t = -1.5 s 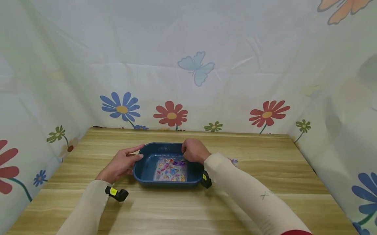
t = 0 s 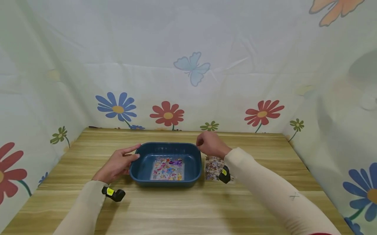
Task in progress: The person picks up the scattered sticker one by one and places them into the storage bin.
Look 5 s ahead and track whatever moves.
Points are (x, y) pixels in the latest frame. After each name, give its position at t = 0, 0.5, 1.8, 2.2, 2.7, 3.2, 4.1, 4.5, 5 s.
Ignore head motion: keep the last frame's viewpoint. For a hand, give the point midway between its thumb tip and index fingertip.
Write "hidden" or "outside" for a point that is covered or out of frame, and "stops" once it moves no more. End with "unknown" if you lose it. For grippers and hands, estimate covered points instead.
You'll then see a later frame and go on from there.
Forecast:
clear sticker sheet with dense small multicolored stickers: (219, 168) (219, 168) (219, 168) (219, 168) (217, 167) (217, 161) (218, 156) (221, 154) (220, 152)
right hand: (194, 146) (210, 152) (221, 160) (220, 158) (220, 156) (220, 150) (224, 144) (227, 142) (226, 140)

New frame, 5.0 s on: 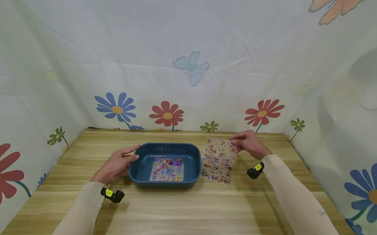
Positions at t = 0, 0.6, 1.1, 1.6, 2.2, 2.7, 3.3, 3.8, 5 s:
clear sticker sheet with dense small multicolored stickers: (220, 152) (216, 152) (204, 153) (196, 154) (189, 157) (180, 159) (171, 163) (168, 165) (167, 168)
right hand: (226, 140) (220, 139) (210, 140) (202, 141) (195, 144) (188, 146) (178, 149) (175, 150) (175, 155)

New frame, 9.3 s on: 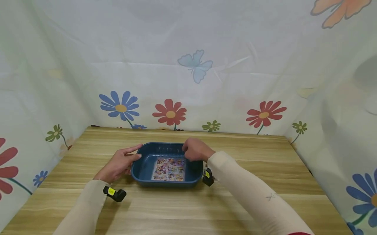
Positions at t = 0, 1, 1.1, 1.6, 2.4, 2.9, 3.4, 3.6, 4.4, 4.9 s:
right hand: (183, 153) (191, 147) (192, 146) (203, 146) (222, 154) (220, 158) (219, 157) (220, 156) (220, 154) (224, 148)

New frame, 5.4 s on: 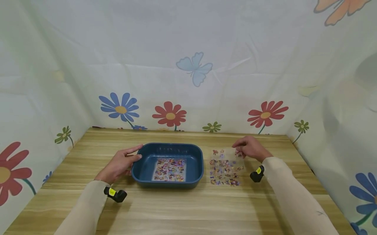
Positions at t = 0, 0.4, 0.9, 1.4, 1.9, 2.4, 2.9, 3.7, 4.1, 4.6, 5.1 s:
clear sticker sheet with rows of cartoon figures: (227, 161) (228, 157) (222, 155) (211, 158) (200, 159) (194, 160) (185, 159) (174, 162) (171, 164) (170, 168) (169, 169)
right hand: (230, 146) (229, 144) (224, 141) (214, 141) (205, 143) (199, 144) (192, 145) (181, 147) (177, 149) (176, 153) (176, 155)

